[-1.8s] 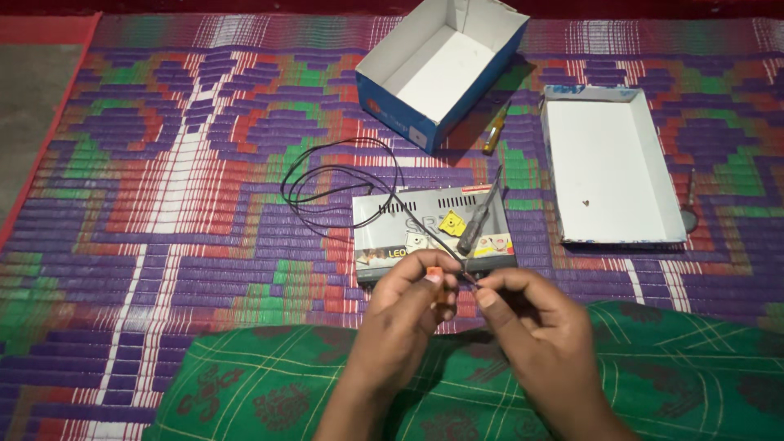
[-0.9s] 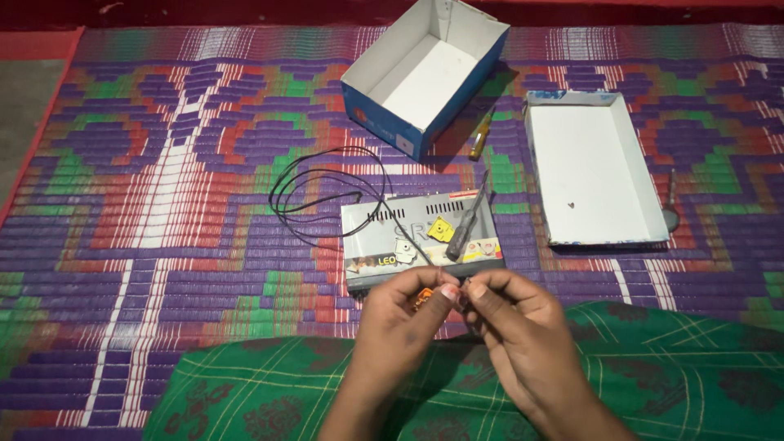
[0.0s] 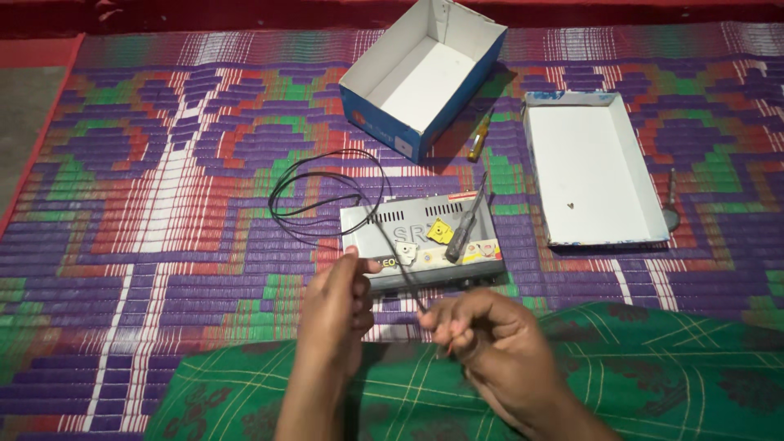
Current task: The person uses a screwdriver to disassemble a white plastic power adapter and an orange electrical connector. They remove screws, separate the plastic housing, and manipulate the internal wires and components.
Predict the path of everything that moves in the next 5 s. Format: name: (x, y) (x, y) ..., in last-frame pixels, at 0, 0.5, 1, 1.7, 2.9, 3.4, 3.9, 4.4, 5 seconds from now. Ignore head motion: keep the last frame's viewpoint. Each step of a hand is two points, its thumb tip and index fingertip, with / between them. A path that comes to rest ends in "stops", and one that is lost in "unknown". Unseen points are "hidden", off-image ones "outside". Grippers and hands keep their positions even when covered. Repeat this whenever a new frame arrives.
orange electrical connector: hidden hidden hidden (262, 263) (464, 287) (473, 300) (488, 312) (488, 313) (468, 307)
black cable with red and blue wire ends: (343, 213) (336, 226) (313, 253) (331, 242) (341, 235) stops
left hand: (356, 253)/(377, 269) (308, 211)/(310, 226) (209, 270)/(210, 291) (265, 238)/(271, 238) (454, 291)/(457, 268) (457, 296)/(456, 283) (474, 307)/(469, 291) (477, 309)/(472, 292) (473, 303)/(481, 285)
right hand: (456, 335)/(457, 334) (474, 304)/(470, 303) (498, 254)/(494, 257) (455, 301)/(454, 300) (506, 320)/(505, 320) (511, 315)/(509, 311) (515, 317)/(513, 312) (511, 318)/(513, 312) (510, 312)/(507, 298)

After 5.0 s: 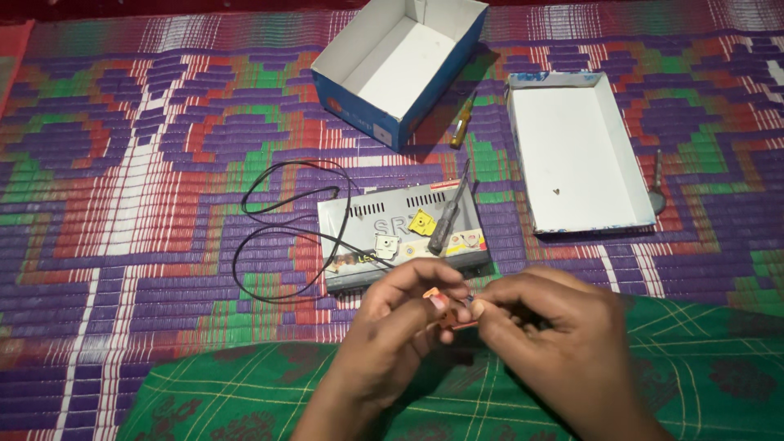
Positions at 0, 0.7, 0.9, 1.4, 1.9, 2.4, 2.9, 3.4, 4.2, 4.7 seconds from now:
orange electrical connector: (440, 306) (429, 311) hidden hidden hidden hidden hidden hidden (414, 320) (407, 311)
left hand: (444, 302)/(453, 282) (429, 286)/(433, 265) (430, 298)/(446, 271) (479, 314)/(476, 310) (478, 328)/(477, 329) (477, 340)/(471, 341) (473, 340)/(472, 340) (475, 344)/(473, 344) (468, 340)/(469, 335) (478, 335)/(475, 331)
right hand: (482, 310)/(479, 295) (467, 304)/(461, 299) (478, 287)/(471, 280) (482, 280)/(478, 266) (487, 276)/(496, 239) (484, 280)/(493, 244) (500, 273)/(510, 219) (483, 283)/(503, 216) (474, 286)/(488, 215) (487, 264)/(504, 213)

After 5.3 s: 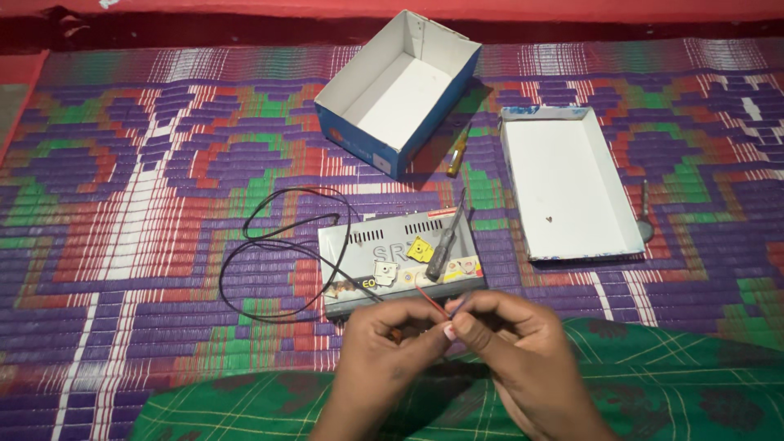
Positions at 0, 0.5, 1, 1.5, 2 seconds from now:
orange electrical connector: (396, 333) (396, 310) (399, 325) (390, 325) (399, 325)
left hand: (449, 330)/(451, 326) (400, 314)/(401, 290) (439, 328)/(446, 301) (437, 317)/(422, 288) (437, 313)/(412, 290)
right hand: (464, 321)/(452, 314) (479, 318)/(464, 305) (467, 329)/(455, 336) (455, 337)/(443, 329) (447, 341)/(436, 333)

